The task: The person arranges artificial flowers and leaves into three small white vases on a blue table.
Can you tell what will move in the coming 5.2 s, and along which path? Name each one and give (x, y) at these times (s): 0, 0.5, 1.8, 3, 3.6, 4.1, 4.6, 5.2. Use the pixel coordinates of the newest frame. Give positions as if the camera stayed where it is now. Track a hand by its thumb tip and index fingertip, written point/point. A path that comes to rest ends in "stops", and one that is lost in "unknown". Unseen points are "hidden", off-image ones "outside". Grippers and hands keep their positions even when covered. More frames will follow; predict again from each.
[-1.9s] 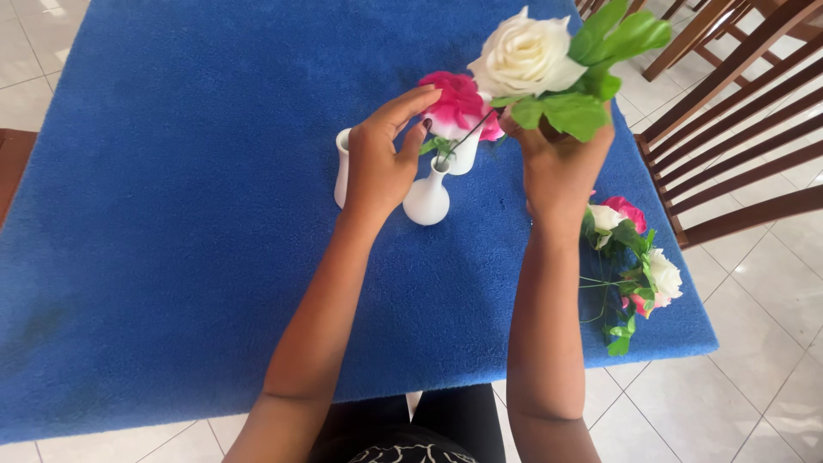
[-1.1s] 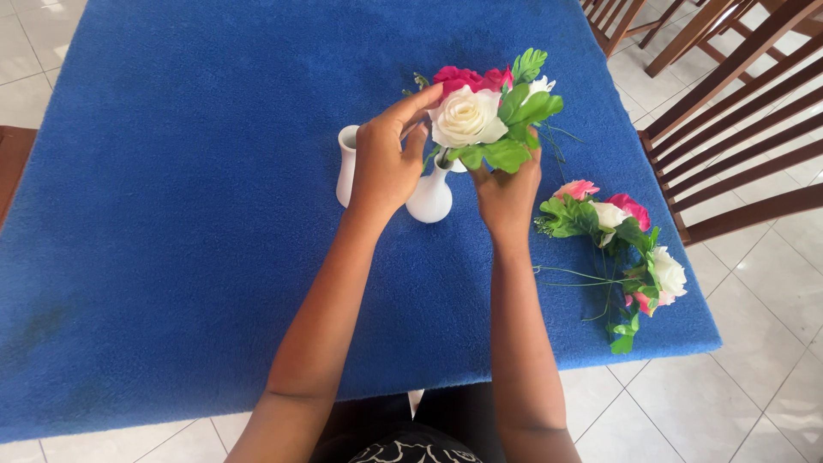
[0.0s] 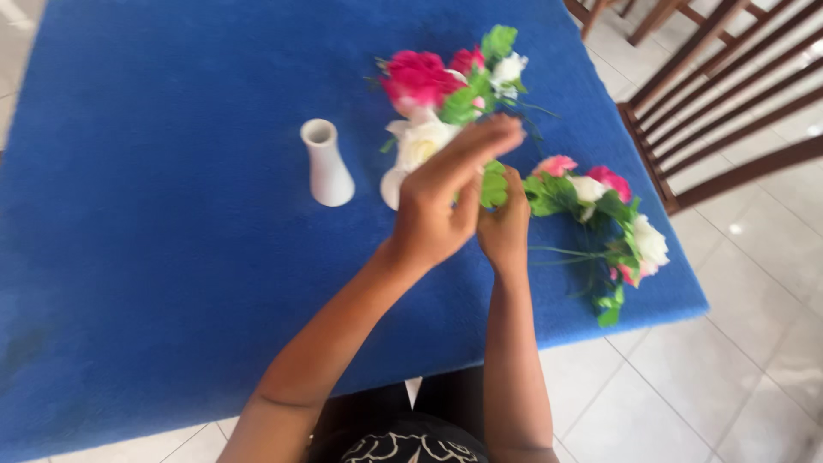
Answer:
peach-pink rose with leaves: (626, 271) (626, 271) (597, 143) (612, 134) (606, 139) (594, 148) (639, 138) (631, 140)
white rose on bare stem: (648, 244) (648, 244) (468, 141) (478, 165) stops
left hand: (462, 158)/(499, 124) (501, 225)/(522, 204) (500, 224)/(502, 216) (509, 222)/(513, 223) (503, 222)/(514, 221) (504, 217)/(515, 217) stops
right hand: (471, 189)/(484, 170) (543, 247)/(546, 228) (543, 201)/(538, 189) (544, 190)/(547, 173) (541, 191)/(543, 174) (540, 198)/(540, 181) (563, 189)/(565, 170) (552, 189)/(556, 172)

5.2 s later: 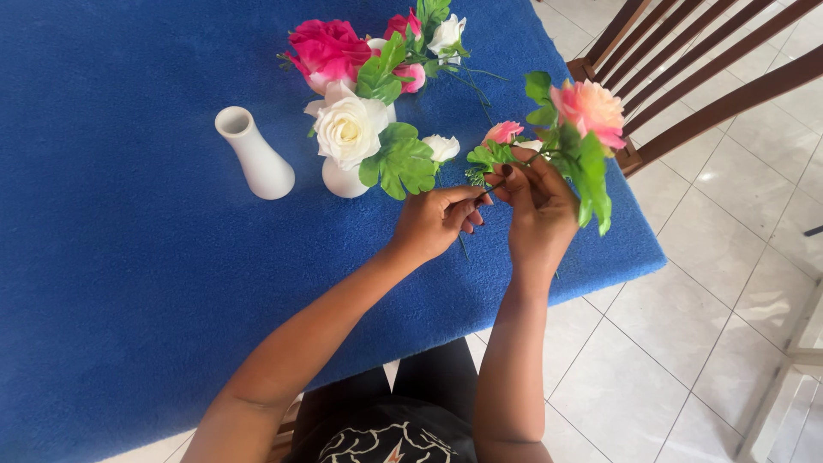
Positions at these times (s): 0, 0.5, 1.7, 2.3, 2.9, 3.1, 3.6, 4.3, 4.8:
large white rose with leaf: (350, 127) (350, 127) (350, 127) (350, 127) (350, 127) (350, 127) (350, 127) (307, 121) (293, 112)
peach-pink rose with leaves: (590, 113) (626, 102) (642, 92) (631, 110) (623, 132) (624, 129) (690, 115) (526, 19) (416, 57)
left hand: (475, 201)/(487, 199) (475, 203)/(484, 193) (469, 199)/(481, 196) (468, 198)/(481, 195) (455, 195)/(467, 191) (464, 205)/(475, 197) (452, 189)/(466, 168) (305, 128)/(301, 95) (293, 129)/(271, 83)
right hand: (514, 171)/(518, 152) (520, 171)/(521, 159) (507, 170)/(505, 168) (510, 169)/(504, 167) (550, 158)/(545, 148) (545, 160)/(540, 156) (581, 143)/(579, 137) (441, 83)/(437, 71) (375, 113)/(377, 91)

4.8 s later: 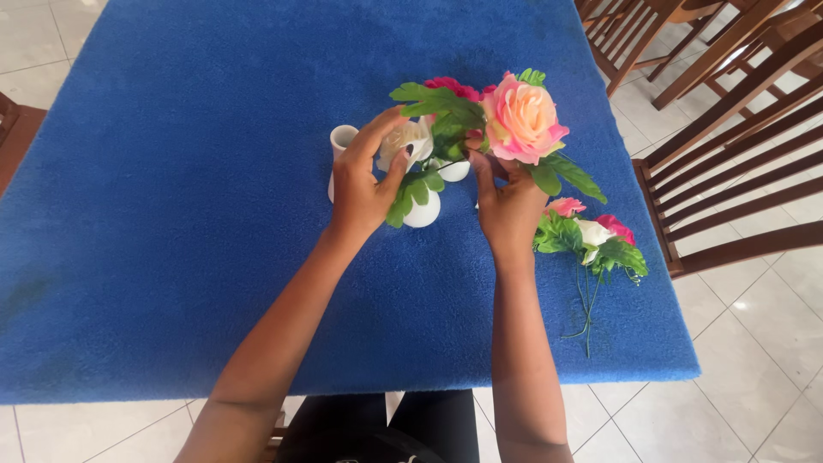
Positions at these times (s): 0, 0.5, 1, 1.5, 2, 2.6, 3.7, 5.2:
large white rose with leaf: (406, 140) (392, 154) (386, 158) hidden hidden (394, 165) (152, 119) (184, 117)
magenta rose: (447, 90) (447, 90) (447, 90) (447, 90) (447, 90) (452, 102) (172, 32) (213, 42)
peach-pink rose with leaves: (522, 120) (469, 139) (459, 149) (455, 153) (460, 154) (470, 167) (231, 85) (242, 98)
round-bellied white vase: (420, 207) (420, 207) (420, 207) (420, 207) (420, 207) (421, 227) (245, 161) (266, 165)
left hand: (404, 153)/(403, 114) (406, 155)/(400, 123) (408, 156)/(400, 117) (404, 154)/(396, 117) (407, 164)/(398, 119) (426, 234)/(404, 187) (280, 171)/(239, 137) (456, 237)/(431, 166)
right hand: (473, 157)/(480, 139) (442, 172)/(460, 176) (441, 180)/(464, 154) (440, 180)/(453, 160) (440, 184)/(462, 158) (434, 206)/(437, 195) (351, 196)/(377, 153) (474, 243)/(486, 222)

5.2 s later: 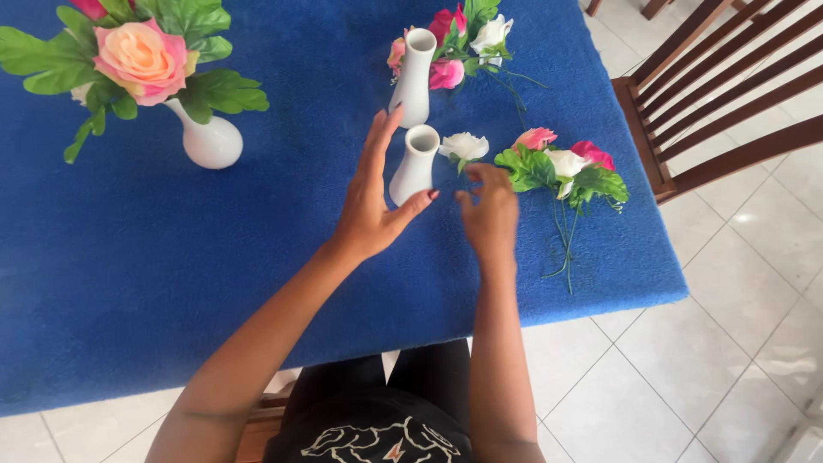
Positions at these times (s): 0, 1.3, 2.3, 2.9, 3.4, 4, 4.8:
white rose on bare stem: (464, 148) (435, 19) (451, 25) (440, 31) (442, 52) (424, 34) outside
left hand: (431, 191)/(391, 115) (444, 95)/(452, 77) (456, 112)/(470, 79) (448, 108)/(459, 102) (440, 118)/(446, 112) (439, 98)/(450, 80) (427, 81)/(434, 59)
right hand: (458, 195)/(468, 170) (454, 153)/(440, 142) (458, 144)/(449, 129) (450, 148)/(435, 138) (454, 149)/(441, 141) (468, 147)/(450, 140) (493, 134)/(486, 107)

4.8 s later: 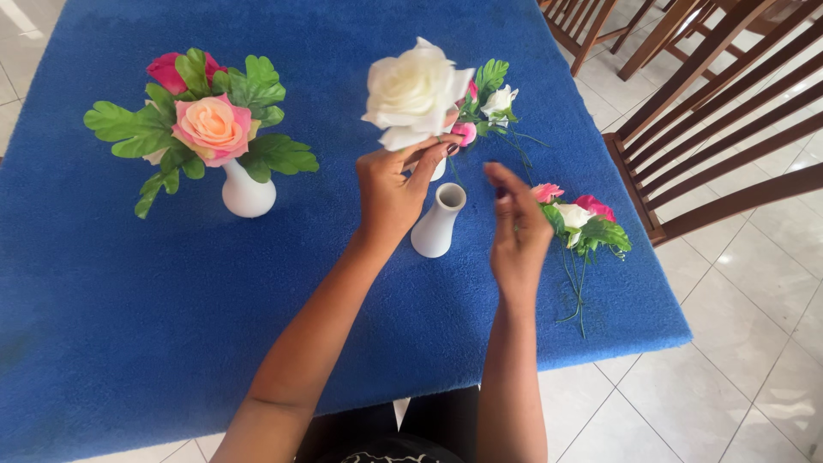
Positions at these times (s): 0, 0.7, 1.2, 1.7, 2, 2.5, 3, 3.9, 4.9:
white rose on bare stem: (415, 93) (471, 162) stops
magenta rose with white sprig: (594, 208) (594, 208) (594, 208) (594, 208) (607, 197) (656, 148) (505, 131) (408, 97) (550, 155)
left hand: (445, 146)/(451, 129) (445, 182)/(441, 169) (431, 153)/(456, 111) (514, 243)/(540, 210) (511, 258)/(532, 232) (520, 243)/(535, 213) (500, 205)/(509, 186) (461, 162)/(466, 144) (497, 220)/(504, 210)
right hand: (501, 190)/(495, 167) (494, 204)/(495, 183) (485, 206)/(483, 182) (569, 256)/(581, 248) (566, 259)/(570, 256) (593, 244)/(582, 240) (484, 251)/(475, 245) (470, 257)/(457, 258) (529, 237)/(540, 211)

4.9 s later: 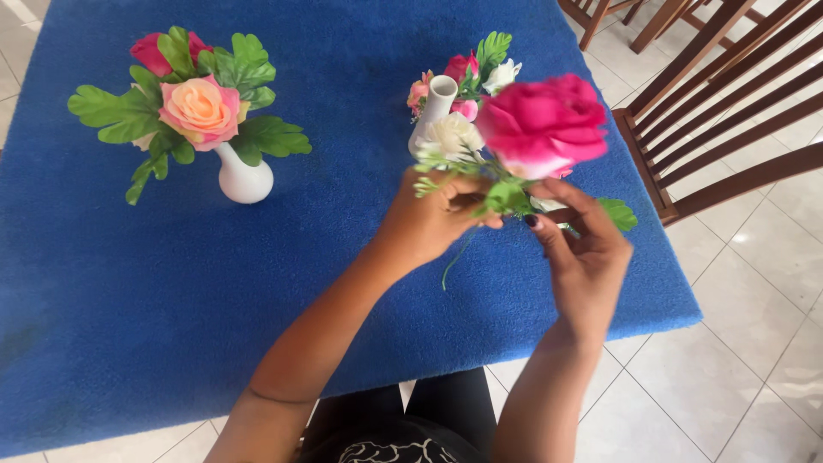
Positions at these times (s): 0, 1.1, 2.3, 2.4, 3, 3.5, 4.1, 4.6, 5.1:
magenta rose with white sprig: (543, 125) (573, 128) (496, 159) stops
small white rose with leaves: (571, 197) (571, 197) (571, 197) (571, 197) (545, 197) (579, 181) (583, 178) (582, 161) (555, 148)
left hand: (498, 203)/(506, 193) (447, 158)/(464, 126) (398, 164)/(447, 103) (405, 164)/(457, 102) (519, 255)/(536, 226) (534, 231)/(537, 203) (539, 239)/(539, 204) (526, 227)/(531, 215) (518, 220)/(524, 210)
right hand: (532, 221)/(545, 194) (537, 153)/(551, 141) (469, 191)/(489, 170) (481, 199)/(504, 176) (552, 249)/(556, 247) (532, 241)/(534, 238) (516, 256)/(508, 249) (503, 260)/(493, 253) (507, 260)/(495, 264)

